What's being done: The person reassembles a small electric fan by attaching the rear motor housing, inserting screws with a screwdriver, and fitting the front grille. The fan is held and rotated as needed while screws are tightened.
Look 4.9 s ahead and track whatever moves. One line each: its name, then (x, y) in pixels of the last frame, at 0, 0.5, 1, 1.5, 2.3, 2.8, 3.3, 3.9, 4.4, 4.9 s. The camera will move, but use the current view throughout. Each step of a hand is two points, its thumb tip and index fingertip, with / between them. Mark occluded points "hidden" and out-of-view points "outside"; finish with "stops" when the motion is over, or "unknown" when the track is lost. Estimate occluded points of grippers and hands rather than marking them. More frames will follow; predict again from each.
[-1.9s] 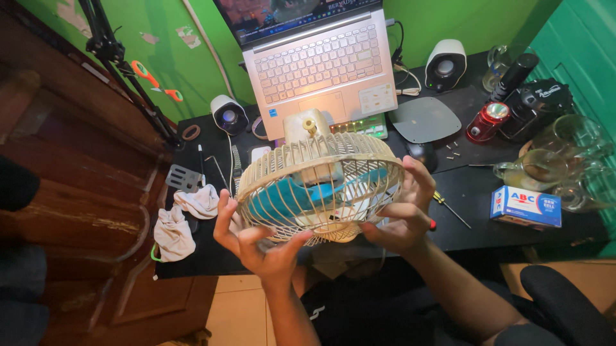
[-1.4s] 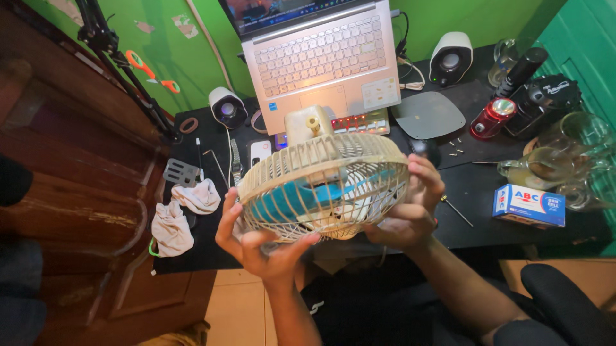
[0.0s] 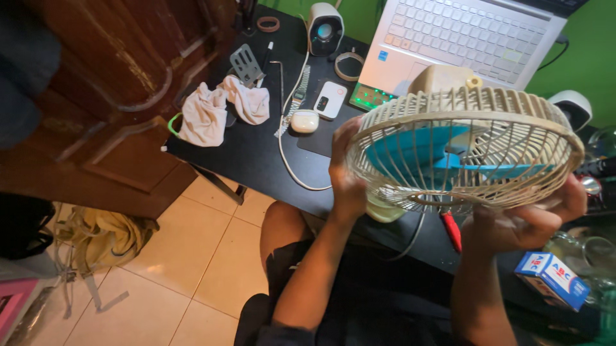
small white desk fan with blue blades: (457, 154) (462, 143) (441, 133) (434, 144) (398, 143) (400, 147) (404, 137) stops
left hand: (366, 181)/(357, 122) (409, 180)/(354, 110) (387, 180)/(333, 106) (393, 162)/(349, 116) (366, 145)/(343, 118) (373, 160)/(340, 123) (369, 164)/(333, 123) (396, 204)/(385, 170) (387, 185)/(337, 134) (392, 193)/(337, 137)
right hand: (470, 188)/(522, 200) (474, 189)/(588, 181) (488, 201)/(519, 141) (518, 175)/(528, 128) (461, 137)/(464, 127) (463, 143)/(461, 137) (409, 183)/(453, 141) (416, 180)/(457, 144) stops

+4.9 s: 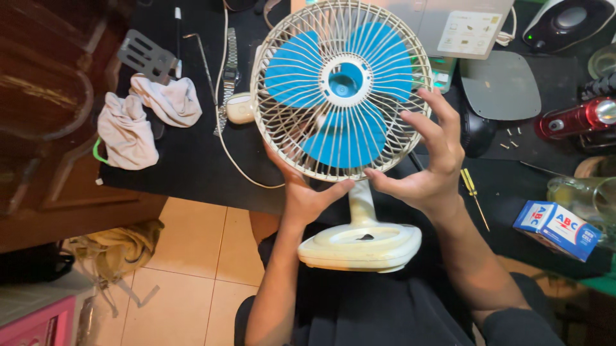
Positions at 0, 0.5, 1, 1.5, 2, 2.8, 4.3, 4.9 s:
small white desk fan with blue blades: (346, 119) (345, 114) (338, 115) (328, 123) (338, 118) (343, 116) (344, 122) (343, 123)
yellow-handled screwdriver: (475, 198) (475, 198) (475, 197) (476, 196) (465, 198) (416, 203) (483, 146) (438, 221)
left hand: (350, 183)/(272, 131) (345, 177)/(270, 128) (344, 174)/(273, 133) (335, 181)/(270, 143) (340, 177)/(271, 140) (346, 174)/(272, 131) (349, 178)/(272, 137) (348, 180)/(272, 138)
right hand: (366, 167)/(405, 113) (367, 163)/(403, 107) (447, 152)/(461, 126) (473, 189)/(488, 180) (477, 199)/(490, 187) (410, 215)/(421, 202) (486, 153)/(466, 148) (484, 261)/(422, 219)

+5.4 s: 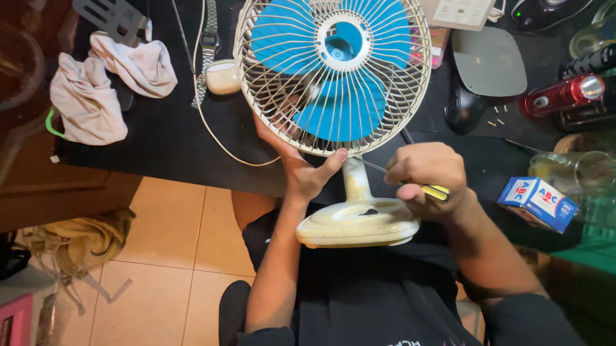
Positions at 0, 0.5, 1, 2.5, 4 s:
small white desk fan with blue blades: (338, 90) (340, 91) (335, 88) (324, 86) (323, 82)
yellow-handled screwdriver: (404, 180) (407, 172) (374, 108) hidden (478, 90)
left hand: (343, 151)/(262, 106) (347, 153)/(265, 109) (348, 146)/(264, 109) (345, 141)/(255, 119) (334, 144)/(249, 111)
right hand: (403, 196)/(394, 182) (389, 176)/(399, 178) (341, 91)/(367, 127) (393, 53)/(399, 106) (452, 75)/(438, 75)

